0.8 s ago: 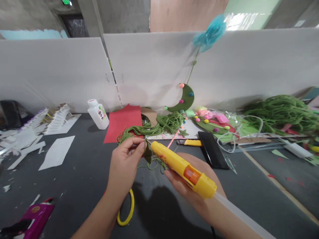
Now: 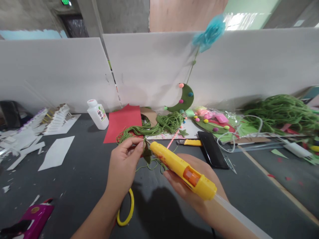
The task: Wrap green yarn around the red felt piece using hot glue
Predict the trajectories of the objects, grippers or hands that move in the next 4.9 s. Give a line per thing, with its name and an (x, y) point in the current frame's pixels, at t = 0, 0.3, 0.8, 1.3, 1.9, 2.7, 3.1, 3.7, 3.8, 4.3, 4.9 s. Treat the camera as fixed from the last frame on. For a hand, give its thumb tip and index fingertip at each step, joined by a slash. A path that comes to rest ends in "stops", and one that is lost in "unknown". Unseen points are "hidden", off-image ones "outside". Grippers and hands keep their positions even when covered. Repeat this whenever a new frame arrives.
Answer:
yellow hot glue gun: (184, 171) (184, 171) (177, 179) (146, 201) (164, 207) stops
red felt star wrapped in green yarn: (147, 152) (147, 152) (140, 147) (127, 141) (148, 154) (154, 165) (159, 185) (158, 192) (159, 191) (159, 168) (163, 167)
left hand: (145, 141)/(145, 144) (144, 142)/(145, 144) (136, 137)/(135, 139) (124, 131)/(123, 132) (143, 148)/(149, 149) (153, 149)/(152, 155) (159, 157)/(156, 166) (161, 164)/(165, 163) (163, 163)/(166, 162) (159, 149)/(160, 157) (160, 156)/(157, 155)
right hand: (167, 168)/(176, 181) (166, 167)/(178, 181) (160, 178)/(178, 190) (158, 202)/(151, 197) (148, 157)/(150, 159) (159, 153)/(163, 159) (162, 164)/(168, 169) (160, 167)/(162, 167) (161, 166)/(162, 167) (165, 157)/(169, 163) (169, 156)/(172, 161)

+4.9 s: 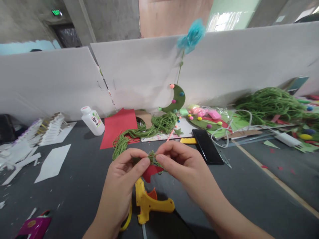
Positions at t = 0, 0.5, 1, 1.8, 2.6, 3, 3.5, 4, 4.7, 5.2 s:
red felt star wrapped in green yarn: (151, 168) (154, 176) (149, 184) (149, 179) (143, 188) (140, 191) (151, 174) (150, 177) (150, 190) (148, 179)
left hand: (148, 157)/(146, 157) (153, 164)/(149, 164) (155, 166)/(150, 163) (150, 161)/(148, 161) (152, 164)/(149, 171) (154, 168)/(155, 168) (152, 162)/(151, 164) (149, 165)/(149, 167) (155, 174)/(149, 177) (154, 168)/(154, 164)
right hand: (156, 157)/(159, 161) (155, 160)/(160, 161) (150, 168)/(155, 167) (156, 160)/(159, 158) (150, 168)/(158, 164) (148, 170)/(151, 173) (156, 162)/(157, 166) (158, 162)/(160, 168) (151, 174)/(153, 169) (154, 166)/(160, 171)

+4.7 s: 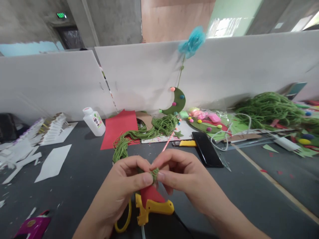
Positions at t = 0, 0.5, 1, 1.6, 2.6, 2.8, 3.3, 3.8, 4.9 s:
red felt star wrapped in green yarn: (151, 190) (149, 179) (152, 180) (149, 183) (145, 195) (142, 193) (153, 174) (153, 186) (154, 190)
left hand: (156, 174)/(150, 177) (155, 169)/(154, 165) (155, 170)/(153, 171) (154, 165)/(151, 165) (159, 179)/(155, 169) (156, 175)/(156, 163) (152, 164)/(152, 169) (153, 170)/(152, 171) (156, 171)/(151, 170)
right hand: (153, 174)/(154, 169) (155, 167)/(161, 172) (159, 165)/(160, 170) (157, 165)/(161, 168) (153, 173)/(160, 172) (153, 173)/(156, 175) (154, 165)/(156, 168) (158, 169)/(163, 173) (155, 175)/(163, 175)

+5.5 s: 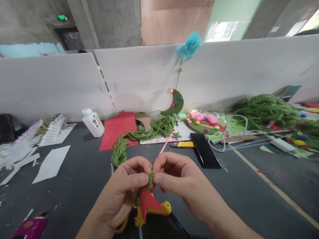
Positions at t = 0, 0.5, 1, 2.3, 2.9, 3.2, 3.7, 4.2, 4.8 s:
red felt star wrapped in green yarn: (147, 197) (145, 186) (146, 185) (145, 197) (138, 210) (160, 208) (143, 195) (149, 184) (144, 189)
left hand: (154, 176)/(148, 176) (152, 167)/(148, 171) (148, 163)/(146, 164) (153, 169)/(149, 171) (153, 183)/(152, 171) (157, 182)/(152, 174) (154, 167)/(149, 173) (155, 171)/(153, 167) (148, 167)/(144, 169)
right hand: (149, 180)/(157, 176) (151, 171)/(156, 173) (152, 166)/(153, 168) (153, 170)/(158, 174) (149, 179)/(149, 178) (151, 178)/(153, 178) (148, 172)/(151, 171) (152, 169)/(153, 159) (152, 170)/(153, 173)

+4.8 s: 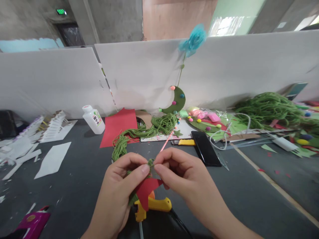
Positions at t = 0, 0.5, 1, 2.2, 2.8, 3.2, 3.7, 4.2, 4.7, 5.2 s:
red felt star wrapped in green yarn: (146, 186) (151, 183) (151, 188) (148, 189) (149, 190) (146, 196) (144, 203) (145, 189) (149, 182) (152, 185)
left hand: (150, 164)/(145, 166) (154, 166)/(151, 166) (158, 168)/(149, 169) (151, 165)/(147, 163) (156, 166)/(150, 168) (156, 170)/(151, 171) (158, 174)/(151, 170) (155, 168)/(155, 166) (150, 166)/(149, 170) (154, 168)/(151, 168)
right hand: (153, 166)/(155, 170) (154, 164)/(157, 163) (154, 168)/(159, 170) (155, 164)/(158, 167) (155, 168)/(160, 169) (154, 170)/(160, 171) (149, 173)/(160, 173) (153, 171)/(158, 174) (156, 166)/(157, 171) (153, 164)/(156, 165)

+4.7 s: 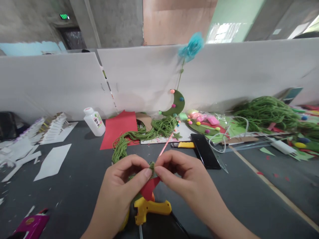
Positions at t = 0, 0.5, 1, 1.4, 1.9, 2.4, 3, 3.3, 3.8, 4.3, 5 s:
red felt star wrapped in green yarn: (149, 183) (153, 186) (150, 203) (154, 184) (151, 191) (149, 191) (146, 192) (140, 197) (152, 170) (150, 189) (148, 207)
left hand: (151, 168)/(149, 172) (154, 170)/(151, 170) (158, 182)/(150, 172) (153, 170)/(153, 172) (156, 169)/(149, 168) (155, 168)/(149, 170) (155, 171)/(150, 174) (156, 177)/(151, 172) (156, 169)/(154, 173) (153, 169)/(150, 168) (158, 186)/(154, 182)
right hand: (157, 168)/(157, 173) (153, 166)/(157, 167) (151, 178)/(152, 177) (155, 167)/(158, 169) (156, 167)/(159, 170) (157, 170)/(162, 173) (150, 176)/(162, 175) (148, 178)/(149, 168) (154, 166)/(157, 170) (157, 166)/(159, 172) (152, 185)/(156, 181)

